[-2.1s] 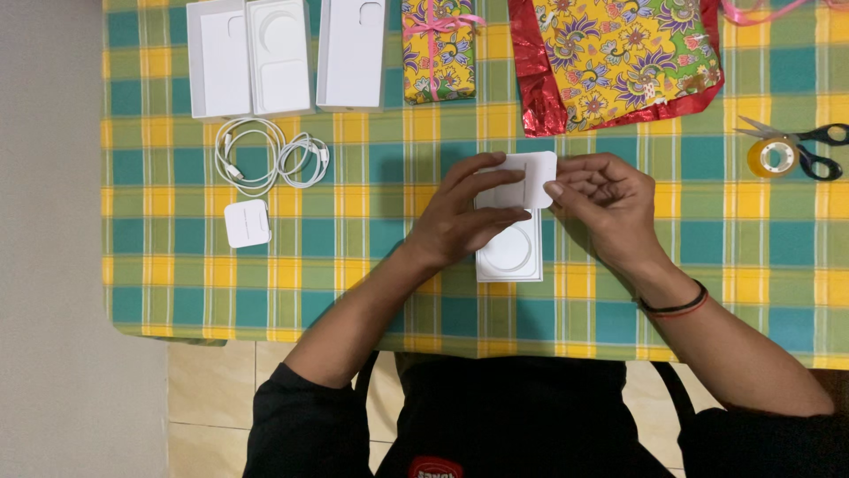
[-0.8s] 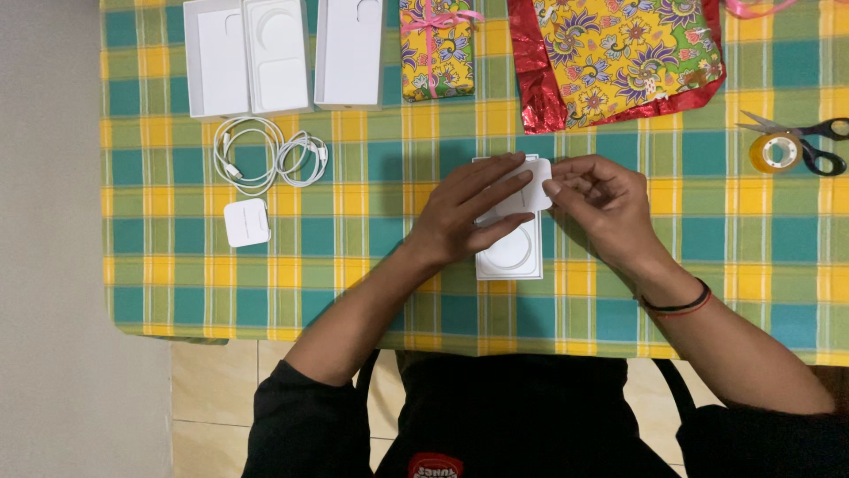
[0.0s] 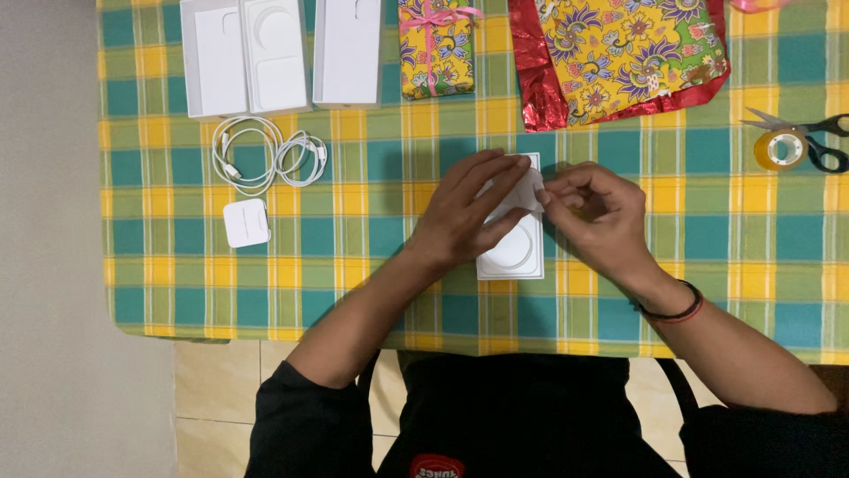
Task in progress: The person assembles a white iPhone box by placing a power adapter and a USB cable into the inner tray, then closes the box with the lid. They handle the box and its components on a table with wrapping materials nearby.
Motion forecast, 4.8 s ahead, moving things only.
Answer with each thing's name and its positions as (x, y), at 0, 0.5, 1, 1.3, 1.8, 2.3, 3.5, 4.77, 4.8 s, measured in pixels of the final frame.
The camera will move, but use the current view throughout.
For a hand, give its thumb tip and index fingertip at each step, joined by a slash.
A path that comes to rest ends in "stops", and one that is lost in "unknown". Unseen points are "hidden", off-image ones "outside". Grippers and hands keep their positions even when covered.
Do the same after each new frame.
small white paper booklet: (513, 194) (519, 197) (519, 194) (521, 192) (521, 194) (522, 199) (518, 211) stops
left hand: (520, 212)/(525, 163) (524, 214)/(532, 169) (524, 213)/(529, 171) (524, 214)/(526, 166) (523, 217)/(526, 169) (527, 222)/(530, 172) (536, 241)/(538, 201) (534, 229)/(536, 204) (534, 228)/(536, 205)

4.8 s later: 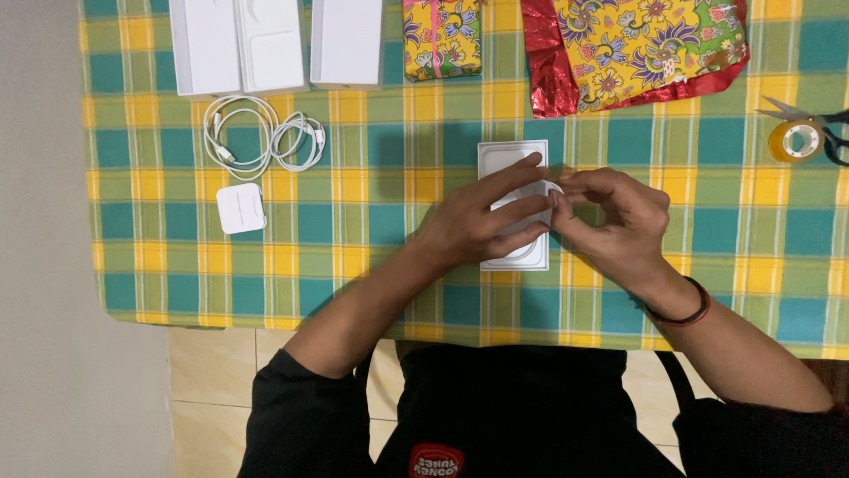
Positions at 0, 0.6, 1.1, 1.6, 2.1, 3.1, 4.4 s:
small white paper booklet: (527, 207) (530, 189) (536, 174) (549, 166) (547, 167) (548, 164) (506, 192)
left hand: (542, 225)/(546, 202) (536, 213)/(540, 182) (535, 205)/(530, 170) (536, 206)/(522, 159) (539, 204)/(523, 156) (513, 181)/(502, 117) (489, 188)/(504, 159)
right hand: (555, 197)/(567, 177) (558, 192)/(568, 167) (574, 177)/(576, 158) (605, 151)/(612, 137) (595, 154)/(601, 140) (575, 176)/(583, 136) (523, 212)/(524, 172)

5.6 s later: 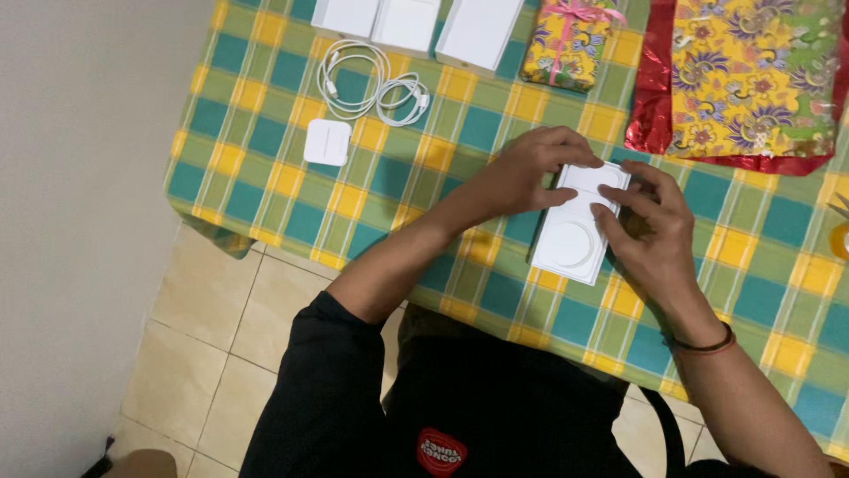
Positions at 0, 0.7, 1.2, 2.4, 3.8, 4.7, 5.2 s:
coiled white USB cable: (402, 101) (402, 101) (381, 97) (520, 129) (575, 204) (576, 205) (604, 171)
left hand: (573, 196)/(597, 167) (426, 146)/(418, 105) (367, 134)/(367, 121) (499, 167)/(501, 146) (561, 207)/(554, 202) (564, 213)/(569, 195) (572, 179)/(592, 146)
right hand: (596, 212)/(602, 189) (506, 182)/(506, 154) (431, 139)/(426, 107) (532, 133)/(521, 100) (602, 206)/(602, 184) (599, 212)/(600, 189) (613, 196)/(618, 168)

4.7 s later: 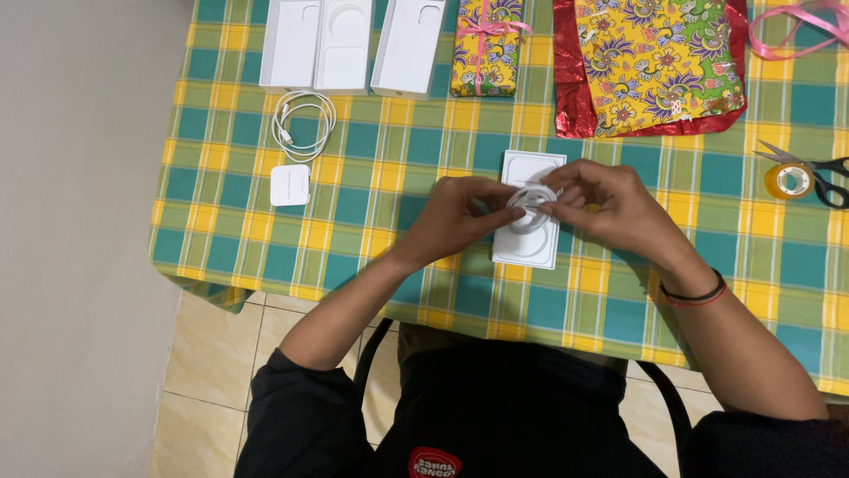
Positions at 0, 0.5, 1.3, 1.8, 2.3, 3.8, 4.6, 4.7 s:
coiled white USB cable: (532, 208) (548, 172) (548, 187) (537, 200) (528, 231) (520, 231) stops
white iPhone box lid: (409, 44) (409, 44) (409, 44) (409, 44) (409, 44) (409, 44) (407, 109) (402, 112)
left hand: (517, 216)/(520, 199) (516, 184)/(528, 152) (509, 186)/(525, 162) (510, 195)/(519, 179) (510, 226)/(516, 210) (422, 113)/(406, 76) (414, 174)/(407, 165) (406, 180)/(398, 171)
right hand: (550, 209)/(546, 188) (558, 192)/(557, 166) (567, 189)/(566, 177) (565, 195)/(564, 169) (541, 233)/(538, 210) (539, 199)/(540, 169) (479, 181)/(474, 145) (453, 156)/(447, 110)

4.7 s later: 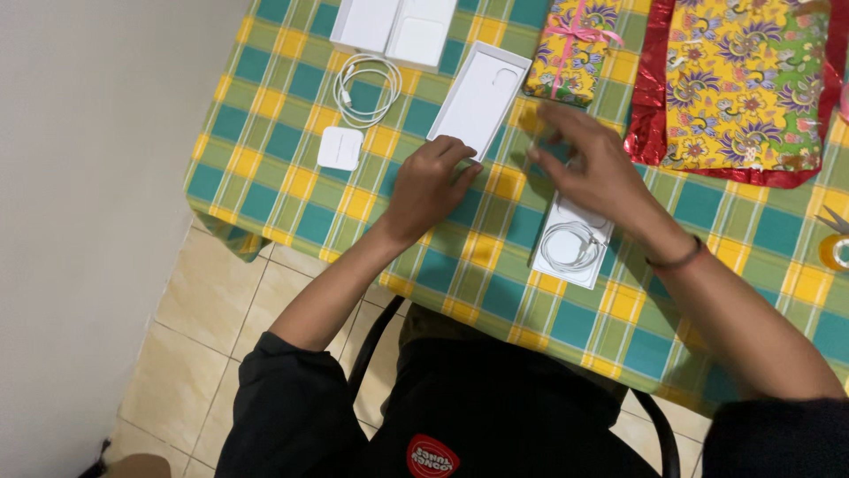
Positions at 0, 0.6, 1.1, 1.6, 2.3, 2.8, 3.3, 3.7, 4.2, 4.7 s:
white iPhone box lid: (479, 102) (441, 108) (443, 129) (534, 141) (655, 127) (686, 125) (692, 112) (689, 131) (682, 93) (687, 114)
left hand: (476, 168)/(471, 157) (421, 165)/(414, 149) (393, 163)/(396, 151) (468, 167)/(467, 128) (609, 162)/(649, 111) (652, 158)/(693, 109) (634, 133)/(648, 91) (645, 154)/(720, 74) (652, 53)/outside (607, 134)/(655, 59)
right hand: (533, 155)/(538, 108) (488, 114)/(499, 73) (504, 155)/(501, 108) (602, 160)/(607, 118) (703, 156)/(714, 109) (694, 163)/(719, 116) (695, 153)/(741, 90) (710, 149)/(747, 81) (636, 204)/(716, 72) (697, 187)/(706, 102)

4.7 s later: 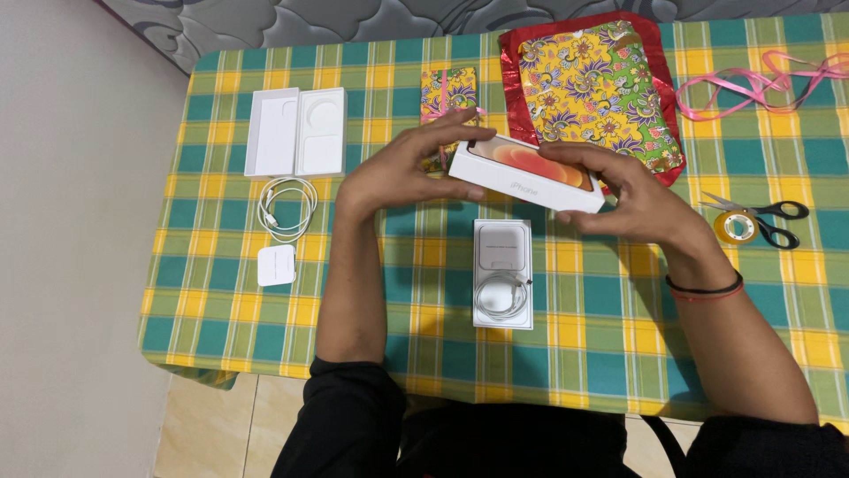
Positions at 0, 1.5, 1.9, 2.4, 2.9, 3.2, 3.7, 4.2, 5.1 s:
white iPhone box lid: (527, 173) (525, 195) (517, 191) (524, 204) (532, 206) (537, 205) (535, 190) (521, 189) (553, 180)
left hand: (476, 202)/(490, 136) (458, 215)/(488, 175) (474, 216)/(501, 174) (499, 236)/(527, 185) (486, 227)/(517, 194) (491, 221)/(520, 190) (480, 215)/(508, 171) (486, 206)/(505, 174) (487, 213)/(504, 165)
right hand: (565, 222)/(545, 155) (543, 227)/(542, 188) (540, 224)/(541, 182) (567, 221)/(557, 181) (561, 245)/(550, 188) (560, 249)/(549, 193) (589, 214)/(581, 173) (557, 225)/(552, 168) (594, 208)/(585, 161)

